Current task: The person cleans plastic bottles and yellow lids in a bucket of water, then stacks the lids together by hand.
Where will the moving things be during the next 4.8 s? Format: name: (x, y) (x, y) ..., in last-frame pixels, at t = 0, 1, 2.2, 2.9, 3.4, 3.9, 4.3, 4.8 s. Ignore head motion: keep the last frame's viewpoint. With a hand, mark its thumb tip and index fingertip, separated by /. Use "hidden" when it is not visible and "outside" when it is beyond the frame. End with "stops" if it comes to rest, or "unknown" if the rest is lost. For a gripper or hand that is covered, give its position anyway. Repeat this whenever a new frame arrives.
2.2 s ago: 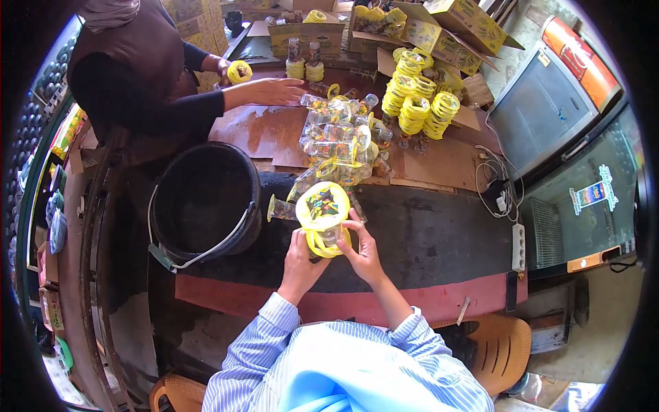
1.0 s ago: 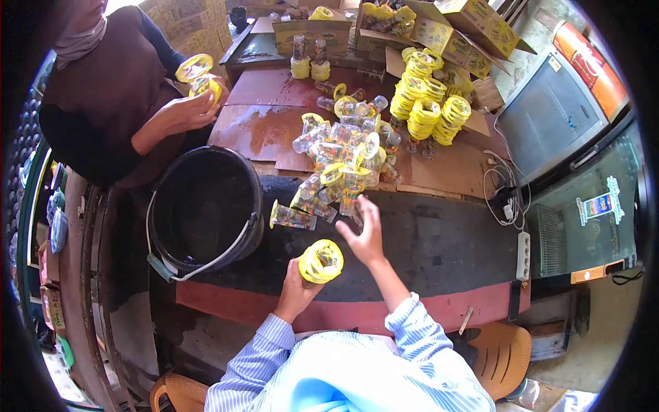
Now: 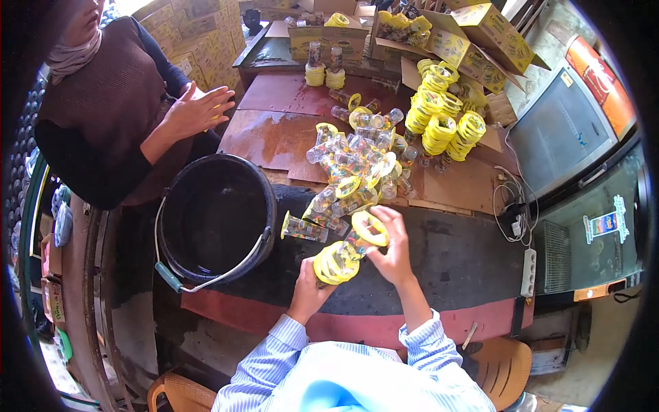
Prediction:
stack of yellow-rimmed plastic cups: (335, 265) (287, 281) (311, 284) (306, 273) (323, 273) (306, 269) (316, 269) (330, 261)
clear yellow-rimmed cup: hidden (329, 227) (329, 227) (350, 215) (338, 254) hidden hidden hidden
left hand: (339, 277)/(324, 256) (300, 296)/(279, 281) (315, 303)/(296, 284) (313, 291)/(294, 274) (324, 290)/(309, 272) (310, 293)/(291, 276) (317, 294)/(298, 276) (326, 287)/(309, 269)
right hand: (367, 244)/(374, 209) (297, 240)/(293, 215) (325, 265)/(322, 238) (352, 211)/(360, 190) (337, 266)/(346, 229) (347, 222)/(365, 195) (371, 225)/(379, 216) (365, 239)/(373, 226)

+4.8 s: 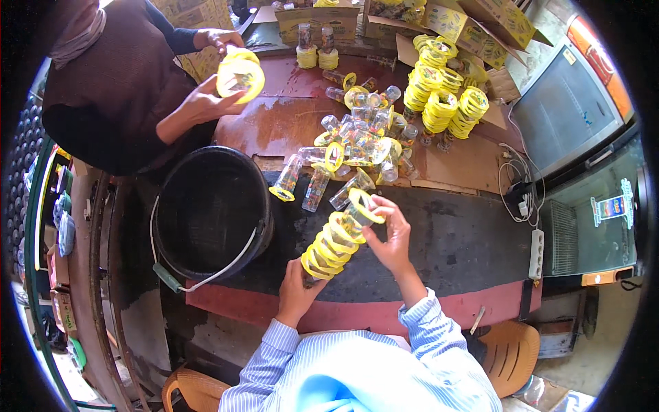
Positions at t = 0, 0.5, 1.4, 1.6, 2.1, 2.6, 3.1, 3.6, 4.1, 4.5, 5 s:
stack of yellow-rimmed plastic cups: (331, 249) (338, 244) (338, 244) (339, 245) (340, 244) (340, 242) (324, 257) (303, 254) (309, 241) (333, 230) (334, 243)
clear yellow-rimmed cup: (359, 213) (363, 227) hidden hidden hidden hidden hidden hidden hidden hidden hidden
clear yellow-rimmed cup: (351, 188) (351, 188) (351, 188) (351, 188) (351, 188) (351, 188) (351, 188) (357, 192) (346, 197) (353, 203) hidden
left hand: (327, 276)/(309, 258) (326, 273)/(306, 255) (327, 276)/(307, 258) (327, 276)/(308, 258) (329, 276)/(309, 257) (330, 275)/(310, 256) (325, 282)/(308, 265) (304, 279)/(284, 266) (312, 266)/(295, 250) (328, 261)/(312, 244) (326, 269)/(311, 251)
right hand: (365, 225)/(372, 212) (360, 244)/(374, 205) unknown

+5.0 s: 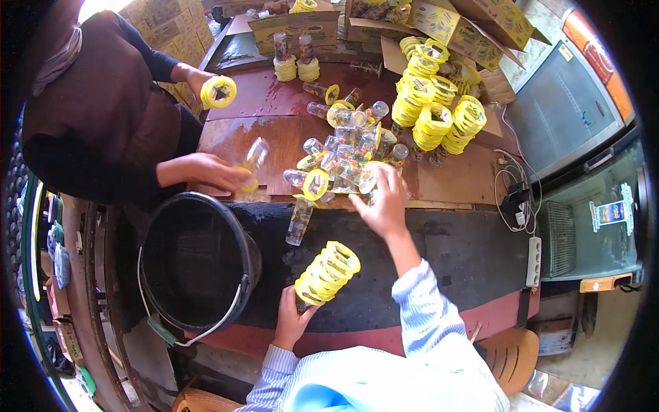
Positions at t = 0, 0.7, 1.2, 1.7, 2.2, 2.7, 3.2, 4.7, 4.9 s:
stack of yellow-rimmed plastic cups: (325, 276) (325, 265) (309, 279) (284, 281) (322, 272) (329, 283) (306, 272) (450, 150) (451, 149)
clear yellow-rimmed cup: (371, 177) (353, 232) hidden hidden hidden hidden hidden hidden hidden
clear yellow-rimmed cup: (300, 221) (300, 221) (300, 221) (309, 221) (355, 233) (353, 265) hidden hidden hidden
clear yellow-rimmed cup: hidden hidden hidden hidden hidden (357, 206) (349, 205) (346, 238) (346, 238)
left hand: (319, 302)/(303, 286) (318, 291)/(301, 275) (309, 305)/(293, 291) (289, 311)/(269, 302) (314, 301)/(298, 285) (315, 307)/(301, 289) (302, 305)/(285, 291) (352, 278)/(332, 248) (348, 261)/(327, 232)
right hand: (352, 199)/(366, 169) (361, 231)/(348, 220) (311, 271)/(302, 230) (301, 224)/(325, 207) (346, 251)/(364, 211) (348, 261)/(337, 239) (349, 204)/(345, 189) (425, 161)/(449, 149) (426, 161)/(452, 149)

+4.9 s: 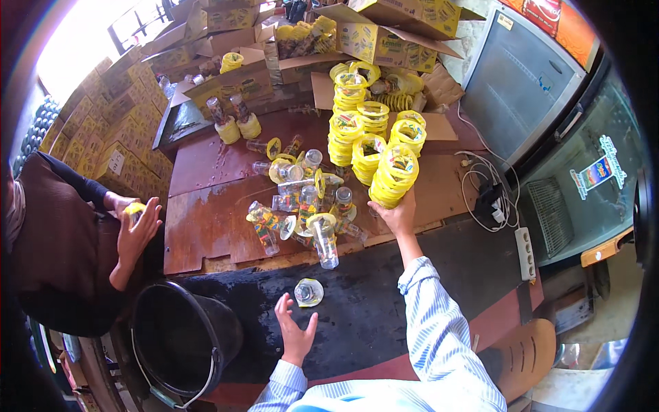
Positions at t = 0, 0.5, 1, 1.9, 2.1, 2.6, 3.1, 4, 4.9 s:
clear yellow-rimmed cup: (308, 293) (307, 294) (307, 293) (305, 294) (305, 292) (281, 304) (298, 317) (295, 339) (288, 323)
clear yellow-rimmed cup: (324, 241) (324, 241) (324, 241) (324, 241) (324, 241) (325, 241) (317, 255) (288, 339) hidden
clear yellow-rimmed cup: hidden hidden hidden hidden hidden hidden hidden (304, 247) (319, 293)
left hand: (316, 314)/(287, 293) (316, 293)/(298, 274) (313, 294)/(297, 275) (309, 296)/(292, 279) (306, 296)/(289, 280) (258, 317)/(276, 313) (297, 335)/(291, 316) (316, 340)/(296, 323) (300, 328)/(280, 313)
right hand: (373, 197)/(397, 175) (380, 196)/(402, 172) (383, 197)/(403, 168) (386, 199)/(420, 165) (389, 201)/(428, 173) (333, 231)/(339, 230) (323, 256)/(332, 222) (291, 338)/(281, 324) (341, 298)/(325, 261)

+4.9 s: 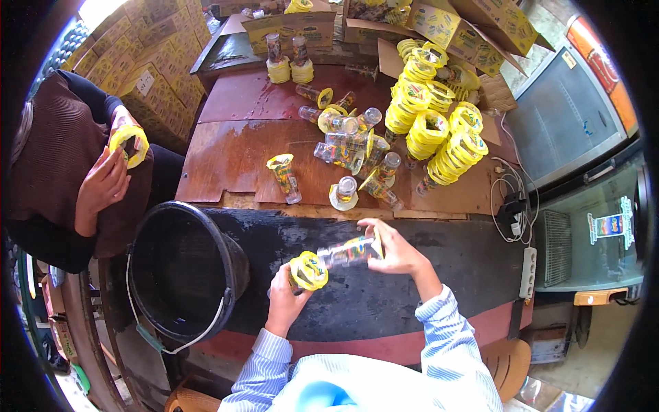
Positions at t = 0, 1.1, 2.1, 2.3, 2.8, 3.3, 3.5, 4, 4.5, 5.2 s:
clear yellow-rimmed cup: (304, 276) (307, 277) (323, 282) (321, 283) (317, 276) (322, 266) (322, 268) (333, 276) (319, 268) (338, 277)
clear yellow-rimmed cup: (345, 193) (348, 195) (360, 258) (326, 276) hidden hidden hidden hidden hidden hidden
clear yellow-rimmed cup: (381, 192) (381, 192) (381, 192) (381, 192) (373, 192) (361, 219) (363, 228) (359, 256) hidden hidden
clear yellow-rimmed cup: (387, 169) (387, 169) (387, 169) (387, 169) (387, 169) (387, 169) (387, 169) (387, 169) (387, 174) (386, 231)
left hand: (316, 284)/(299, 263) (322, 287)/(303, 270) (330, 290)/(312, 269) (332, 290)/(314, 271) (326, 291)/(307, 275) (330, 281)/(309, 263) (329, 283)/(308, 265) (336, 290)/(318, 269) (327, 286)/(307, 270) (340, 297)/(321, 277)
right hand: (369, 261)/(362, 219) (349, 197)/(351, 177) (387, 236)/(357, 215) (328, 273)/(318, 246) (372, 202)/(384, 181) (353, 229)/(363, 200) (352, 241)/(394, 198) (371, 244)/(351, 215) (383, 169)/(392, 145) (371, 252)/(377, 226)

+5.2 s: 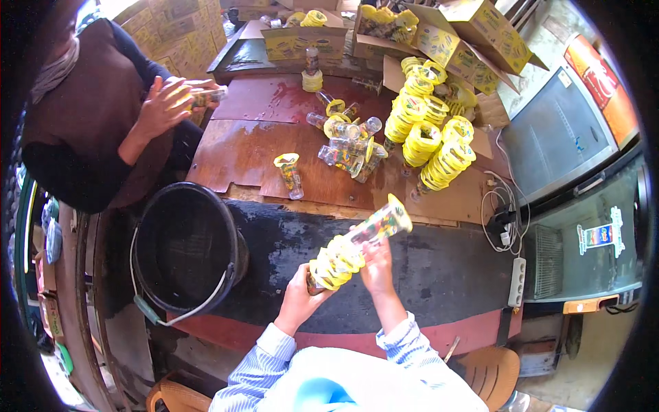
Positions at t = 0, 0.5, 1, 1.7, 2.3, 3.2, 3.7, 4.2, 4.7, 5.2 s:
clear yellow-rimmed cup: (333, 266) (336, 266) (306, 267) (308, 255) (294, 253) (302, 252) (308, 246) (300, 243) (303, 246) (308, 240)
clear yellow-rimmed cup: (379, 225) (393, 217) (343, 214) (346, 214) hidden hidden hidden hidden hidden hidden
clear yellow-rimmed cup: (290, 175) (290, 175) (290, 175) (290, 175) (290, 175) (310, 207) (317, 222) hidden hidden hidden
clear yellow-rimmed cup: hidden hidden hidden hidden (337, 156) (337, 156) (337, 156) (329, 170) (312, 213) (320, 208)
left hand: (334, 285)/(317, 265) (331, 287)/(314, 262) (306, 287)/(288, 265) (309, 271)/(292, 256) (298, 273)/(285, 265) (308, 271)/(295, 255) (310, 272)/(297, 259) (302, 267)/(287, 255) (305, 272)/(292, 259) (307, 271)/(295, 258)
right hand: (365, 242)/(371, 220) (375, 268)/(379, 266) (363, 246)/(373, 233) (365, 198)/(367, 195) (290, 184)/(304, 168) (319, 216)/(327, 194) (313, 196)/(314, 183) (346, 176)/(340, 157) (330, 219)/(302, 201) (323, 170)/(327, 138)

